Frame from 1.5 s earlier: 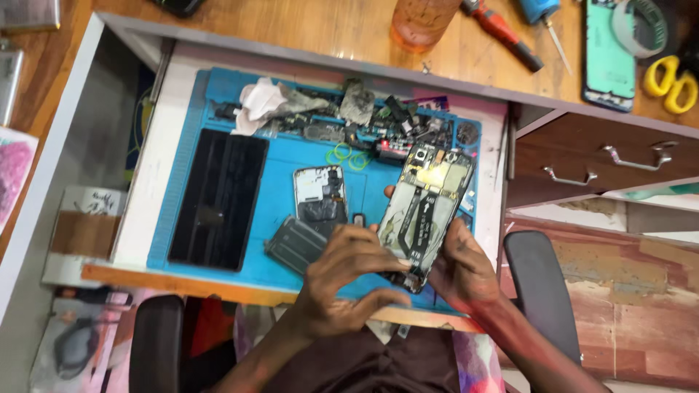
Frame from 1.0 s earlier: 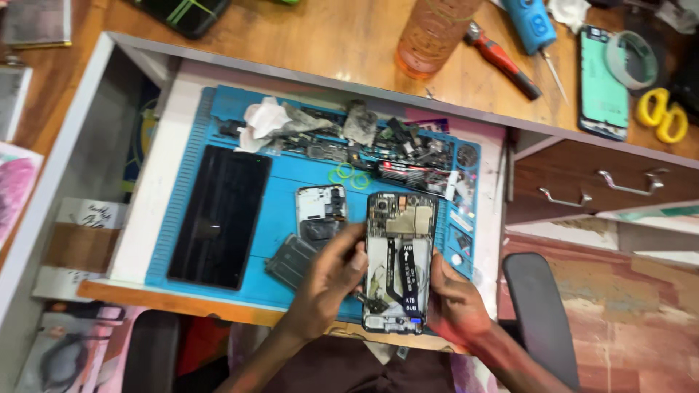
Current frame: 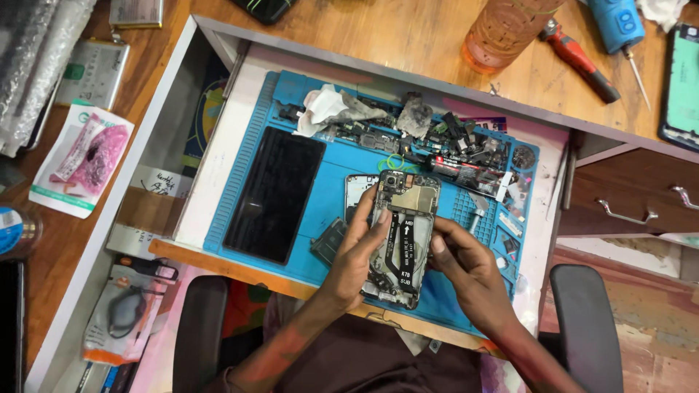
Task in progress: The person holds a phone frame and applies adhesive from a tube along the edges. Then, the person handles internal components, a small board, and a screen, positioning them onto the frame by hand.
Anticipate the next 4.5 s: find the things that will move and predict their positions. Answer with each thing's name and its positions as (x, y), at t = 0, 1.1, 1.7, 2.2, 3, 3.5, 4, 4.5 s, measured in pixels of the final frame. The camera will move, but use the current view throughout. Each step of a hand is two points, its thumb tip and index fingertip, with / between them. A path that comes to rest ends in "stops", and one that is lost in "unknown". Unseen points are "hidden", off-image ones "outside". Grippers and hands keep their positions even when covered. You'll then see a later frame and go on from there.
phone frame with orange edge: (401, 239) (402, 246) (404, 246) (404, 248) (397, 245) (400, 248) (391, 248) (338, 230)
phone screen panel with orange flex cable: hidden (413, 248) (416, 249) (423, 259) (433, 249) (437, 242) (433, 246) (440, 215)
left hand: (383, 215)/(388, 184) (415, 291)/(407, 182) (416, 308)/(412, 189) (418, 315)/(415, 199) (404, 248)/(388, 179) (429, 256)/(372, 180) (415, 265)/(361, 177) (315, 227)/(368, 183)
right hand: (437, 243)/(423, 224) (408, 302)/(422, 230) (415, 313)/(429, 245) (413, 319)/(437, 254) (427, 274)/(416, 239) (431, 280)/(413, 252) (427, 275)/(410, 256) (464, 221)/(421, 221)

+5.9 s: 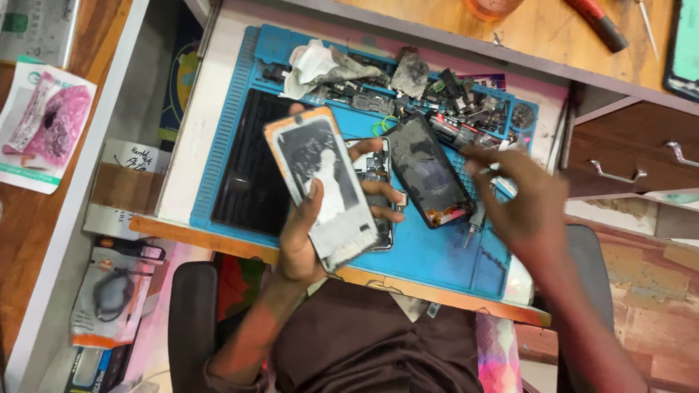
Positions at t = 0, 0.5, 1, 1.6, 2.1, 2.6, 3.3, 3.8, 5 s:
phone frame with orange edge: (322, 188) (324, 188) (360, 196) (445, 190) (473, 179) (475, 235) (399, 225) stops
black and red adhesive tube: (472, 139) (509, 107) (462, 203) (610, 160) (628, 172) (687, 232) (490, 211) (479, 207) (470, 218)
small black tube cap: hidden hidden (391, 186) (528, 98) (518, 108) (465, 163) stops
left hand: (311, 186)/(335, 123) (293, 170)/(368, 136) (349, 171)/(411, 166) (464, 166)/(488, 166) (483, 137)/(517, 155) (430, 201)/(478, 147) (362, 185)/(411, 161) (354, 188)/(407, 140) (357, 191)/(407, 143)
right hand: (469, 171)/(468, 154) (489, 124)/(526, 98) (440, 220)/(460, 188) (572, 174)/(587, 151) (588, 185)/(596, 157) outside/(655, 219) (515, 227)/(467, 174) (514, 224)/(464, 181) (488, 245)/(459, 189)

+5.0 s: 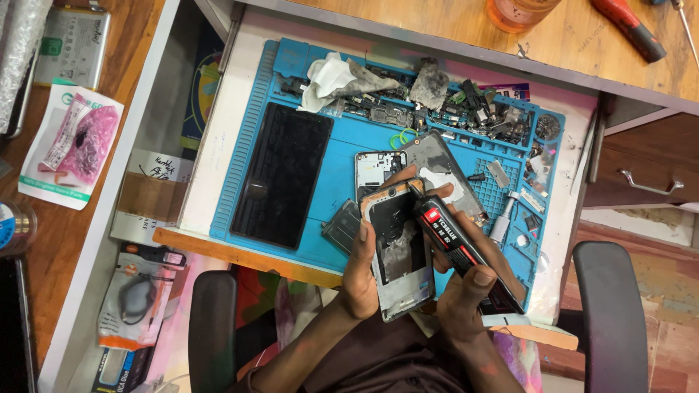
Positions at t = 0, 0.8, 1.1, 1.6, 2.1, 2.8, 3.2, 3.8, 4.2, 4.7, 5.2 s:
left hand: (355, 221)/(409, 167) (359, 222)/(410, 169) (357, 223)/(409, 168) (361, 221)/(408, 197) (361, 223)/(405, 200) (359, 221)/(404, 187) (354, 225)/(404, 177) (353, 224)/(405, 167) stops

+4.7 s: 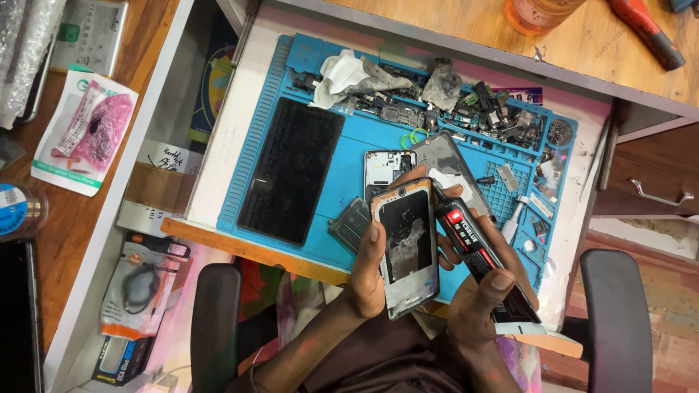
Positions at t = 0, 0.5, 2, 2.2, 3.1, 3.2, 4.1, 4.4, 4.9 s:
phone frame with orange edge: (406, 248) (407, 248) (407, 248) (407, 249) (407, 249) (407, 249) (433, 266) (423, 265) (382, 235)
black and red adhesive tube: (487, 260) (484, 263) (482, 271) (481, 272) (479, 277) (479, 278) (515, 224) (528, 215) (444, 278)
left hand: (369, 223)/(420, 168) (370, 221)/(421, 166) (370, 223)/(419, 168) (372, 225)/(419, 169) (373, 222)/(420, 168) (373, 222)/(420, 168) (459, 333)/(398, 194) (347, 196)/(434, 187) (365, 189)/(413, 172)
right hand: (503, 279)/(486, 222) (504, 288)/(483, 223) (496, 293)/(488, 234) (494, 290)/(488, 235) (485, 293)/(483, 239) (488, 290)/(486, 239) (557, 247)/(510, 207) (579, 226)/(531, 197) (477, 295)/(437, 237)

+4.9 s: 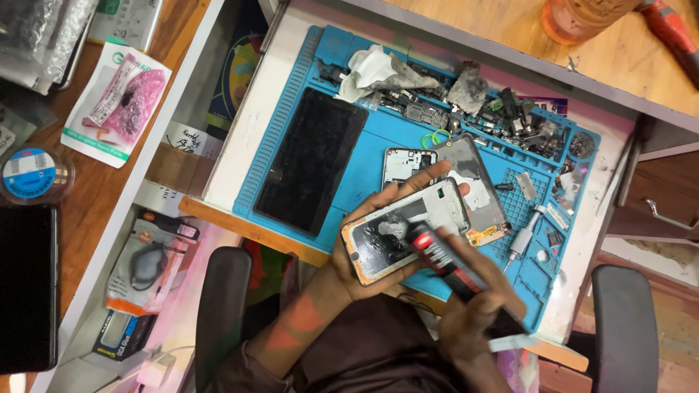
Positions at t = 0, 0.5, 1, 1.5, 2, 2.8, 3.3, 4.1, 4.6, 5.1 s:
black and red adhesive tube: (464, 278) (429, 282) (430, 283) (425, 282) (432, 278) (434, 275) (440, 273) (443, 273) (449, 270) (444, 272)
left hand: (391, 183)/(441, 170) (395, 186)/(436, 182) (397, 188)/(435, 185) (395, 187)/(435, 187) (395, 186)/(436, 184) (394, 186)/(435, 184) (391, 186)/(432, 183) stops
right hand: (498, 298)/(458, 237) (441, 293)/(421, 243) (442, 289)/(421, 244) (440, 288)/(421, 244) (443, 284)/(424, 239) (445, 279)/(429, 238) (449, 274)/(435, 237) (454, 273)/(438, 235) stops

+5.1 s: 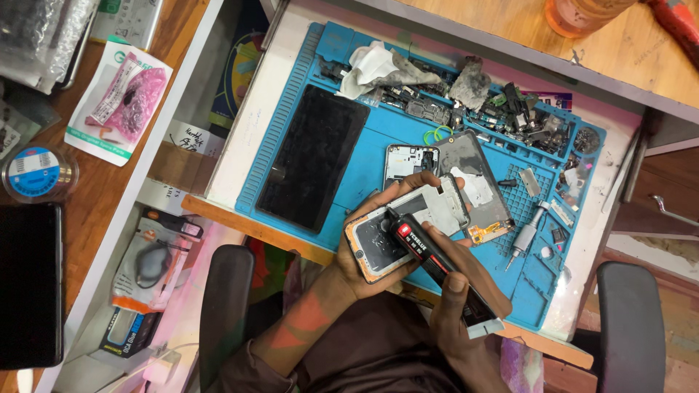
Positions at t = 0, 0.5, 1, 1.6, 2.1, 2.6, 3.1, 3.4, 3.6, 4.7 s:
black and red adhesive tube: (444, 270) (456, 265) (462, 262) (465, 258) (463, 258) (483, 253) (484, 249) (481, 251) (481, 251) (491, 247)
left hand: (390, 185)/(430, 185) (392, 183)/(434, 178) (392, 182)/(437, 176) (389, 182)/(438, 174) (389, 181)/(440, 170) (389, 181)/(443, 169) (387, 181)/(444, 166) stops
right hand: (456, 270)/(441, 233) (468, 265)/(451, 229) (473, 263)/(457, 228) (479, 260)/(459, 223) (478, 258)/(460, 223) (501, 252)/(472, 218) (500, 248)/(472, 215) (498, 249)/(473, 216) (499, 248)/(473, 216) (507, 246)/(479, 214)

